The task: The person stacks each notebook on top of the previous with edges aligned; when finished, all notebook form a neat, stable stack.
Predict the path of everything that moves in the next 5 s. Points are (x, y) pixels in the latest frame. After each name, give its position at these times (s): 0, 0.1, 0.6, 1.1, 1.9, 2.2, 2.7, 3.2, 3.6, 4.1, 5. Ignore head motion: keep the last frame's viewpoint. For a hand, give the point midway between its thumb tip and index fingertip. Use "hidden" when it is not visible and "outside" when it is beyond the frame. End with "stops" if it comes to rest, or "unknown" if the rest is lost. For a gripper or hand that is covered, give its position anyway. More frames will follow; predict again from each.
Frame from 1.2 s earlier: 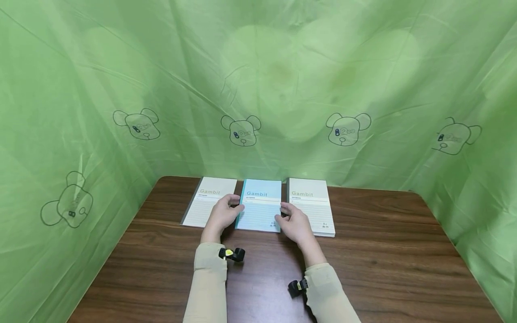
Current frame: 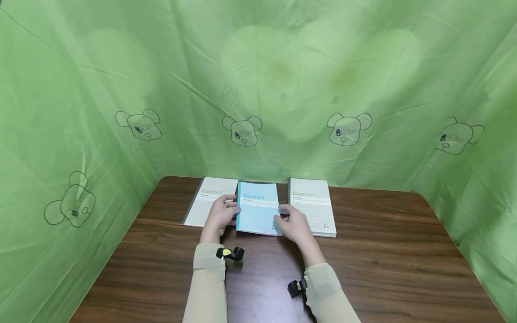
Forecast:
light blue notebook: (258, 207) (258, 206) (259, 202) (263, 197) (285, 191) (295, 191) (304, 194) (315, 199) (313, 202) stops
left hand: (236, 203) (235, 202) (236, 199) (240, 195) (261, 191) (273, 193) (281, 197) (293, 204) (291, 207) stops
right hand: (276, 213) (276, 212) (277, 208) (282, 205) (305, 199) (315, 202) (325, 202) (336, 209) (332, 210) stops

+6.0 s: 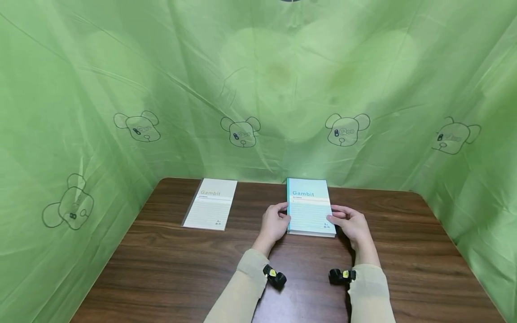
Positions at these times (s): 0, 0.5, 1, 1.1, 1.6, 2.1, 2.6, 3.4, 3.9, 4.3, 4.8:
gray notebook with dark spine: (210, 204) (210, 204) (210, 204) (210, 204) (210, 204) (210, 204) (210, 204) (217, 206) (220, 207) (222, 204) (241, 190)
left hand: (288, 210) (288, 210) (287, 206) (285, 208) (255, 218) (201, 204) (182, 206) (194, 212) (197, 213) (199, 209) (217, 196)
right hand: (329, 212) (329, 213) (315, 206) (308, 205) (272, 214) (234, 220) (232, 212) (236, 214) (236, 216) (239, 212) (259, 201)

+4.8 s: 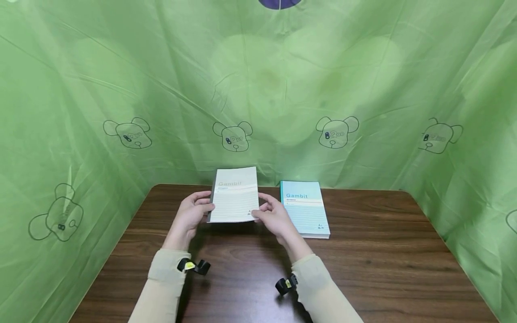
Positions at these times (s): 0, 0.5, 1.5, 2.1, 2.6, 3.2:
gray notebook with dark spine: (234, 194) (269, 191) (305, 201) (306, 205) stops
left hand: (211, 200) (246, 198) (282, 207) (282, 212) stops
right hand: (253, 205) (289, 203) (324, 212) (324, 216) (324, 220) (323, 221)

